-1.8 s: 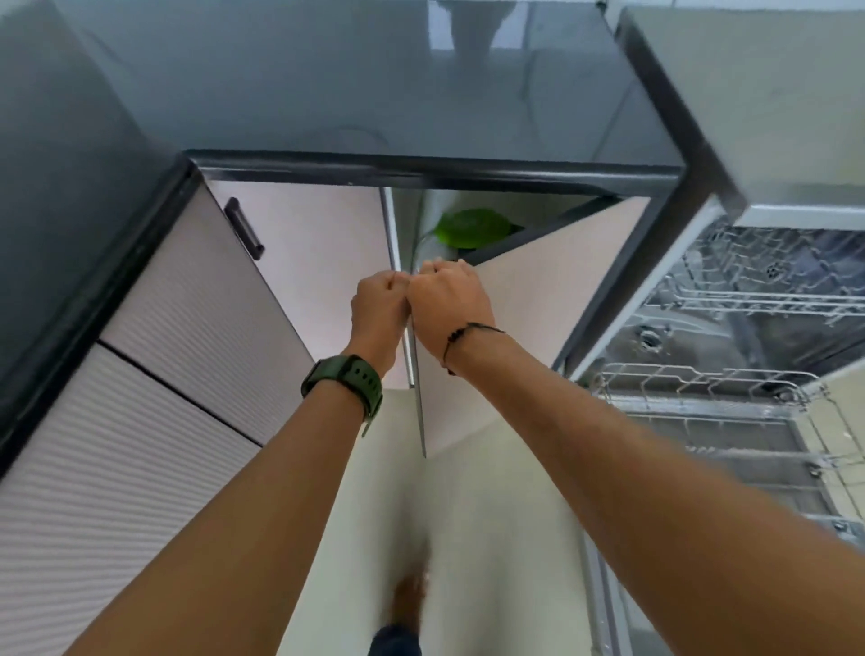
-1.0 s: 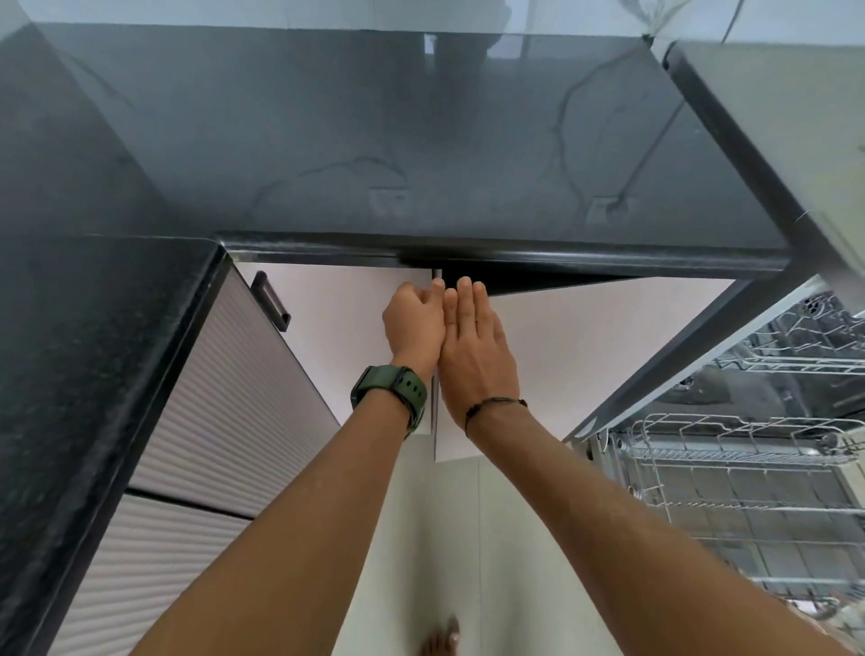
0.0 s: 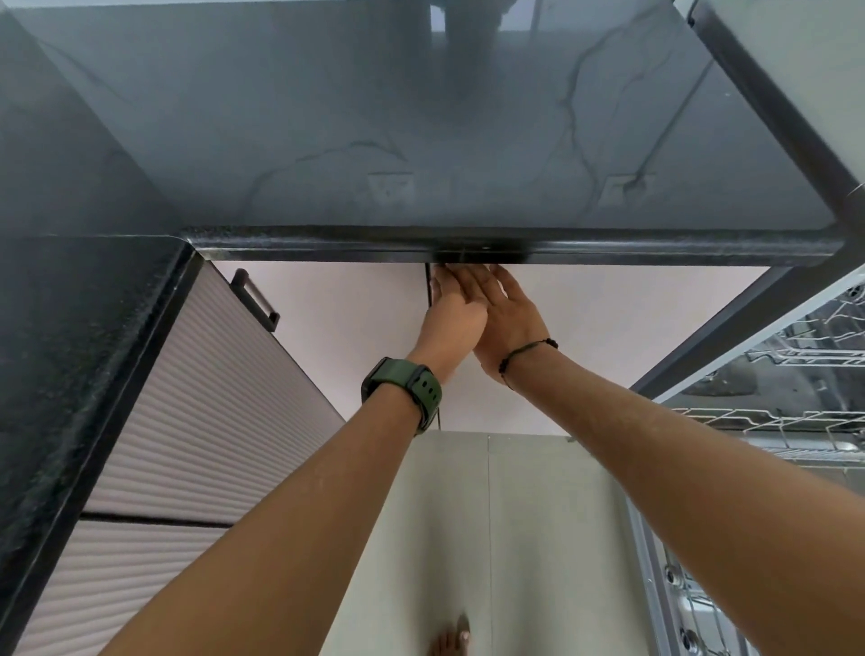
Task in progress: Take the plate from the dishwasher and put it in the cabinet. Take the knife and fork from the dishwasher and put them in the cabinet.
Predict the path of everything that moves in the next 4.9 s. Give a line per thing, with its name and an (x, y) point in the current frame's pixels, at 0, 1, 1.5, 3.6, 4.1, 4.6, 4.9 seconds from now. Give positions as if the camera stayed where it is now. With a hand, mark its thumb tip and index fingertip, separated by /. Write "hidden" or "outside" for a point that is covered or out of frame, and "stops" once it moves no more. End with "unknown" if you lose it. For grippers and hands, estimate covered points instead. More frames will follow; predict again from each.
wide pink cabinet door: (578, 335) (560, 350) stops
steel table knife: hidden hidden hidden (838, 621) (863, 628) (852, 625) (864, 632)
steel table knife: hidden hidden hidden hidden outside (845, 634) outside
left hand: (480, 291)/(444, 260) outside outside unknown
right hand: (464, 314)/(438, 259) outside outside outside/(864, 608) outside (857, 633)/(838, 616) outside/(863, 607)

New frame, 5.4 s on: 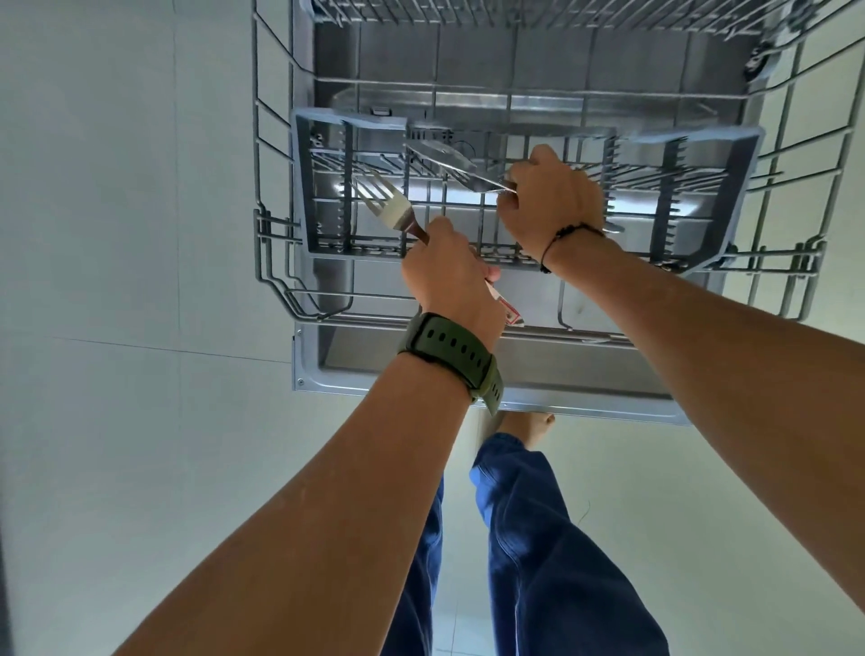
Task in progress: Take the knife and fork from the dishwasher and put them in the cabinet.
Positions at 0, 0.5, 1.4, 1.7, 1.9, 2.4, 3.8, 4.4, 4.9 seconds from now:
steel fork: (439, 250) (477, 233) hidden hidden hidden hidden hidden hidden hidden
steel fork: (437, 253) (473, 238) hidden hidden hidden hidden hidden hidden hidden
steel table knife: (511, 189) (481, 202) hidden hidden hidden hidden hidden hidden hidden
steel table knife: (507, 185) (468, 201) hidden hidden hidden hidden hidden hidden hidden
left hand: (453, 234)/(466, 239) (521, 183)/(524, 208) unknown
right hand: (510, 177)/(510, 167) (472, 229)/(483, 204) unknown

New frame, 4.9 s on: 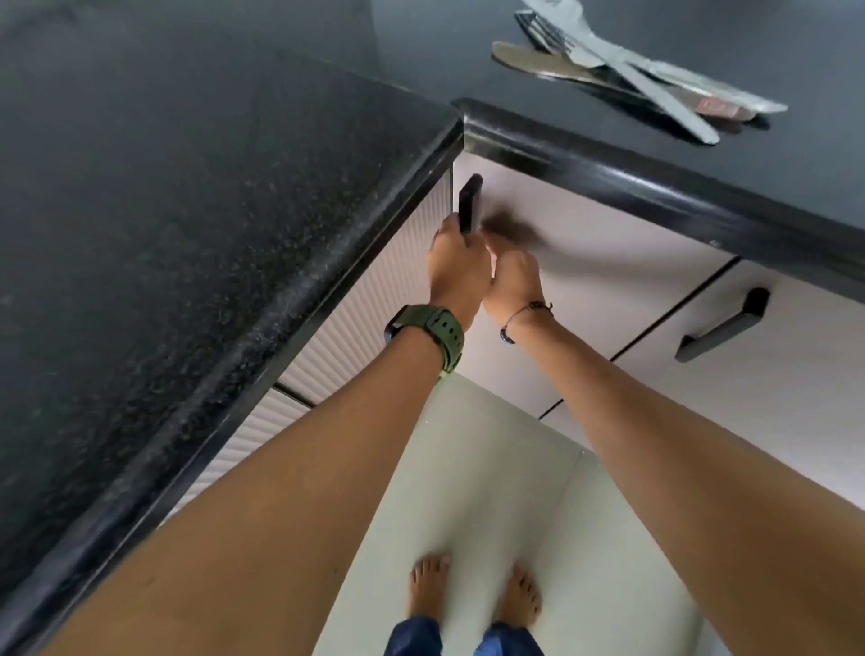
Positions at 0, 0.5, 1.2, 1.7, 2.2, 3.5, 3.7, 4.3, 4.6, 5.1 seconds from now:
narrow pink cabinet door: (574, 277) (547, 308) (680, 475) (708, 483) (682, 485) stops
steel fork: (622, 68) (622, 68) (622, 68) (622, 68) (622, 68) (647, 58) (625, 98) (508, 413) (520, 416) (509, 363)
steel fork: (629, 74) (629, 74) (629, 74) (629, 74) (629, 74) (632, 90) (597, 143) (495, 441) (479, 429) (482, 384)
steel table knife: (622, 81) (622, 81) (622, 81) (622, 81) (622, 81) (634, 87) (591, 126) (485, 436) (474, 430) (477, 381)
steel table knife: (662, 72) (662, 72) (662, 72) (662, 72) (662, 72) (648, 86) (598, 123) (487, 439) (475, 432) (474, 379)
left hand: (467, 239)/(470, 228) (445, 296)/(442, 282) outside/(747, 593) unknown
right hand: (476, 255)/(478, 227) (429, 322)/(437, 326) (736, 569)/(719, 564) (829, 591)/(803, 603) unknown

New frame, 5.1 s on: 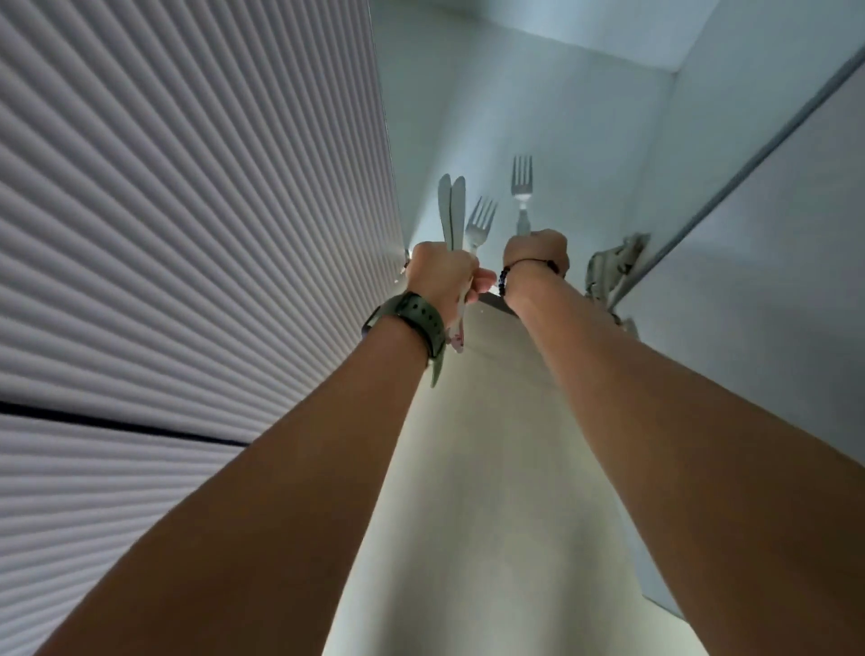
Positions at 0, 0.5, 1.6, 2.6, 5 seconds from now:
steel fork: (468, 268) (469, 219) (497, 222) stops
steel table knife: (457, 261) (458, 217) (465, 200) (477, 226) (472, 219)
steel table knife: (449, 257) (448, 210) (458, 194) (447, 228) (442, 213)
left hand: (464, 274)/(474, 267) (463, 222)/(472, 224) (465, 207)/(471, 211) (450, 223)/(458, 229) (430, 211)/(442, 202)
right hand: (524, 243)/(520, 244) (512, 221)/(533, 211) (509, 220)/(511, 213) (478, 218)/(472, 217) (488, 213)/(474, 218)

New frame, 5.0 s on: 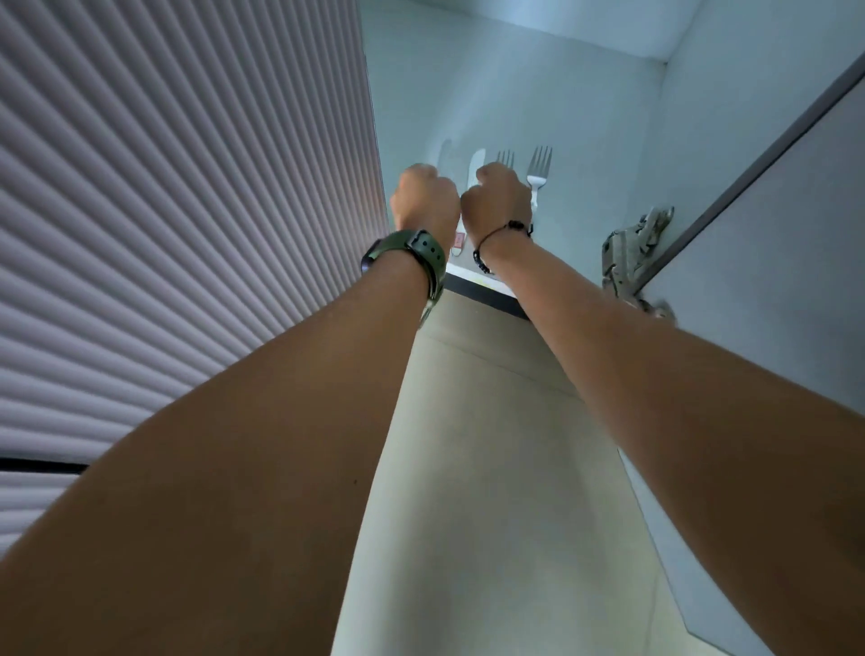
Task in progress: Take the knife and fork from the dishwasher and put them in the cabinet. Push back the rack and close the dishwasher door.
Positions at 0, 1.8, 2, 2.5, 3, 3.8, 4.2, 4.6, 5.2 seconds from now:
narrow pink cabinet door: (777, 284) hidden hidden hidden outside (555, 282) stops

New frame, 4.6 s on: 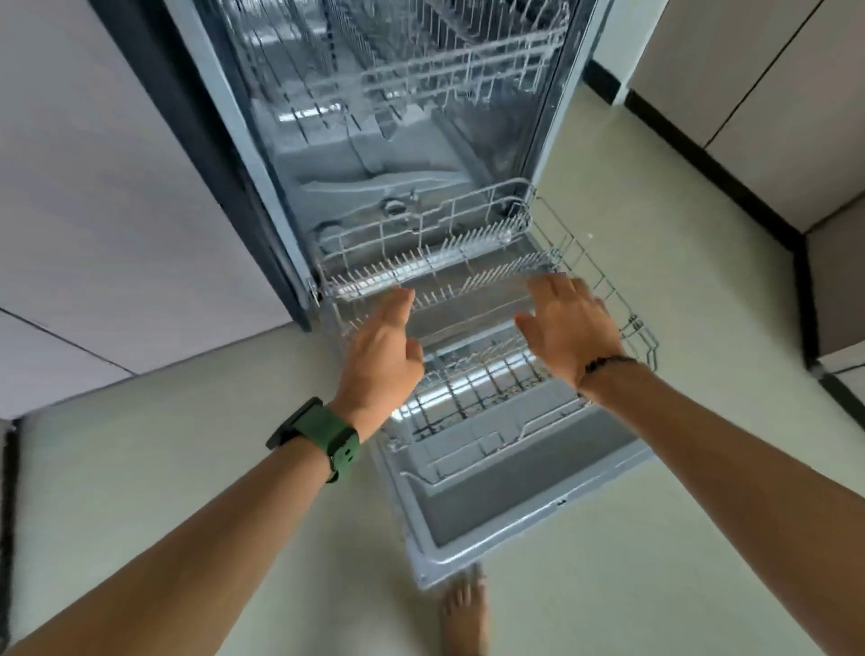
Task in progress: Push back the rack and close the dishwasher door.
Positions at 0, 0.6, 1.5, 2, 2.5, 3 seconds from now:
lower wire dishwasher rack: (480, 325) (480, 325) (458, 264) (421, 200) (416, 189) (430, 200)
left hand: (405, 335)/(407, 275) (555, 400)/(539, 372) (492, 330)/(497, 334) (438, 243)/(444, 244) (417, 203)/(419, 201) (416, 234)/(411, 209)
right hand: (518, 309)/(530, 277) (565, 391)/(556, 365) (538, 318)/(527, 321) (487, 231)/(476, 232) (457, 189)/(453, 188) (480, 231)/(460, 199)

